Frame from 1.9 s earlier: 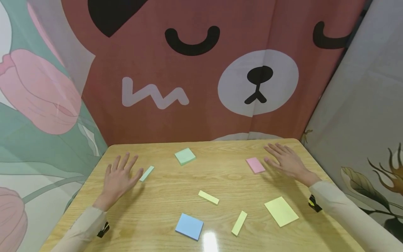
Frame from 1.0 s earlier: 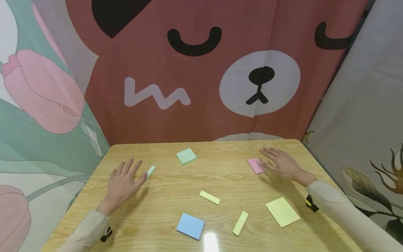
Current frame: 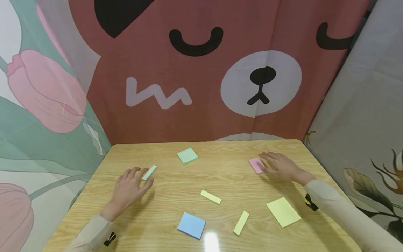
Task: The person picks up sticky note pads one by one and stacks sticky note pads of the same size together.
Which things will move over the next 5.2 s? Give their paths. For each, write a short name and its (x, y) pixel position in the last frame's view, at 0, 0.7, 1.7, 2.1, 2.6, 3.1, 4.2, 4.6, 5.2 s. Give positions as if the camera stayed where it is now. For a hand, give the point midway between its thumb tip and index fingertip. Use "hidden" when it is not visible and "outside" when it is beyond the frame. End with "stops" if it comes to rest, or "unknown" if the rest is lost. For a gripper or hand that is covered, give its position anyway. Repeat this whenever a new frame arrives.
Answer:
left hand: (151, 175) (156, 179) (166, 190) (170, 194) (180, 202) (187, 207) (197, 218) (198, 220) (198, 223)
right hand: (263, 162) (263, 163) (260, 167) (259, 167) (256, 168) stops

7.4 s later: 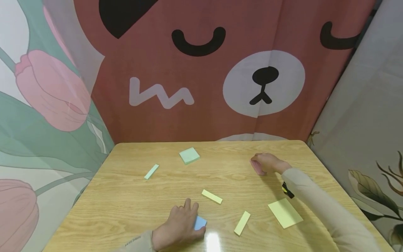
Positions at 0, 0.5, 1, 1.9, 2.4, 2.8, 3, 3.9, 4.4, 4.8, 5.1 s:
blue sticky note pad: (194, 223) (193, 220) (192, 217) (192, 209) (192, 204) (194, 201) stops
left hand: (202, 222) (201, 219) (201, 215) (196, 209) (194, 204) (197, 202) (197, 201) (196, 199) (192, 198) stops

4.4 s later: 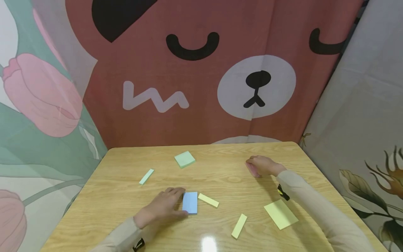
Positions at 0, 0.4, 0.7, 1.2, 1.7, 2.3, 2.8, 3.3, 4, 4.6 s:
pink sticky note pad: (254, 169) (254, 169) (254, 169) (254, 169) (254, 169) (254, 170) (253, 170) (252, 170) (249, 170) (239, 175)
right hand: (254, 165) (254, 165) (255, 166) (255, 166) (254, 170) (254, 172) (254, 174) (252, 173) (249, 171) (239, 175)

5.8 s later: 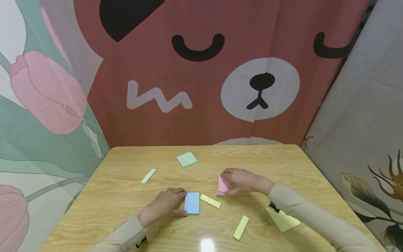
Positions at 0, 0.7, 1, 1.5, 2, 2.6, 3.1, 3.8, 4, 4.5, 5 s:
pink sticky note pad: (225, 185) (213, 188) (208, 191) (201, 194) (198, 197) (195, 200) (196, 201) (195, 200) (194, 201) stops
right hand: (225, 186) (213, 190) (207, 193) (201, 197) (197, 200) (196, 204) (200, 206) (199, 206) stops

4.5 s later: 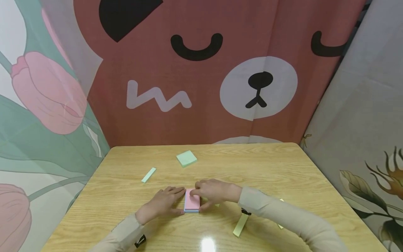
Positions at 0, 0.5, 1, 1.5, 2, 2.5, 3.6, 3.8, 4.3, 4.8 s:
right hand: (197, 205) (197, 205) (197, 205) (194, 205) (194, 206) (195, 206) (198, 203) (199, 202) (202, 200) (212, 198)

